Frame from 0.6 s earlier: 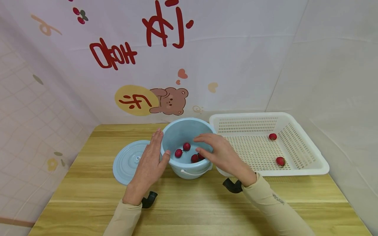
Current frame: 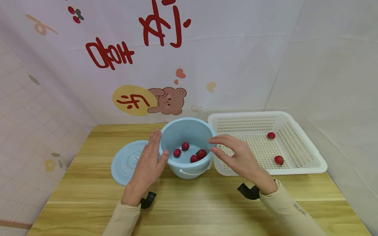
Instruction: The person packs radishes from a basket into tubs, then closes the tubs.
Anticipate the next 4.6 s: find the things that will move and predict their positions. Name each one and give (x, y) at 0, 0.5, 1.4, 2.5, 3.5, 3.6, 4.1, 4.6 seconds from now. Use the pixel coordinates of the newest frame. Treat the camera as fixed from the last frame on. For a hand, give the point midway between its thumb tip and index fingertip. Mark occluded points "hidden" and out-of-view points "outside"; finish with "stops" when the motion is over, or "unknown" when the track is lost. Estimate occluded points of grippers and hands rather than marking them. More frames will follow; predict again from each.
red radish: (279, 160) (279, 160) (279, 160) (279, 160) (272, 160) stops
right hand: (211, 149) (235, 150) (270, 149) (275, 151) (270, 158) (269, 158) (271, 162) (272, 161)

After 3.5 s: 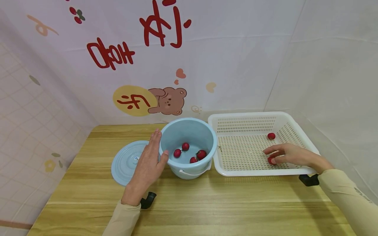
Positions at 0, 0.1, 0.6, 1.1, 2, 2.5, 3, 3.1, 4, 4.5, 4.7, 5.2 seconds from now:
red radish: (272, 160) (272, 160) (271, 161) (272, 161) (278, 152) (278, 150) (272, 146) (269, 144) (252, 137) (241, 134) (235, 133) (224, 132)
right hand: (270, 158) (269, 159) (271, 162) (272, 161) (280, 152) (281, 150) (276, 146) (274, 145) (257, 139) (245, 137) (239, 136) (226, 134)

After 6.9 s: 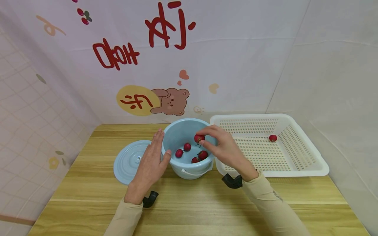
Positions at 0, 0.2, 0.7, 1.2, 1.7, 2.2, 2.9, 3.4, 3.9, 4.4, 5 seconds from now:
red radish: (200, 138) (198, 139) (192, 159) stops
right hand: (199, 140) (197, 142) (194, 146) (213, 143) (241, 134) (258, 128) (265, 125) (267, 124) (266, 127) (266, 131) (267, 137)

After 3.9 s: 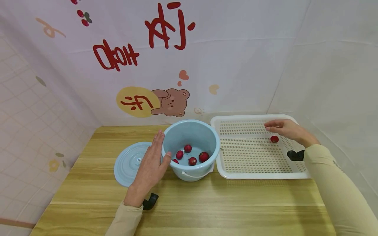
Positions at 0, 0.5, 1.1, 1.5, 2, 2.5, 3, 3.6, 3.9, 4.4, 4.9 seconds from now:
red radish: (274, 139) (274, 139) (269, 138) (266, 143) (266, 143) (267, 143) (266, 137) (267, 131) (268, 129) (270, 127) (268, 125)
right hand: (267, 128) (267, 132) (269, 138) (267, 140) (266, 144) (266, 144) (267, 138) (268, 131) (270, 129) (271, 127) (270, 125)

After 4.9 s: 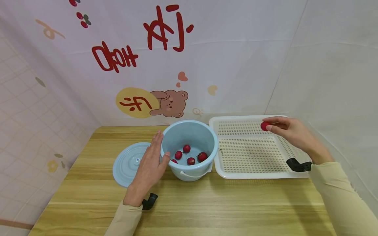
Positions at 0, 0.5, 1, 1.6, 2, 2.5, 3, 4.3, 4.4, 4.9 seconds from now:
red radish: (265, 126) (258, 126) (248, 128) (235, 131) (223, 133) (210, 138) (201, 141) (181, 162) stops
right hand: (268, 126) (260, 126) (250, 129) (236, 131) (225, 135) (210, 139) (200, 143) (196, 147) (198, 146) (197, 151)

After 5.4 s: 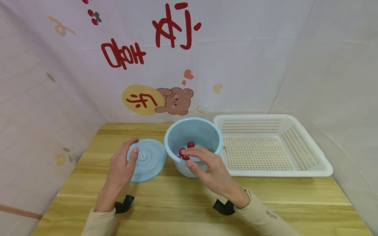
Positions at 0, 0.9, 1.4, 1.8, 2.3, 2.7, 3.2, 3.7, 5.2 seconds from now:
round light blue lid: (142, 160) (142, 160) (142, 160) (142, 160) (142, 160) (142, 160) (138, 161) (135, 161) (121, 159)
left hand: (137, 144) (122, 147) (123, 147) (124, 148) (121, 153) (120, 159) (119, 160) (115, 158) (94, 157)
right hand: (185, 161) (154, 180) (152, 170) (153, 163) (156, 160) (157, 160) (155, 162) (157, 158) (143, 159)

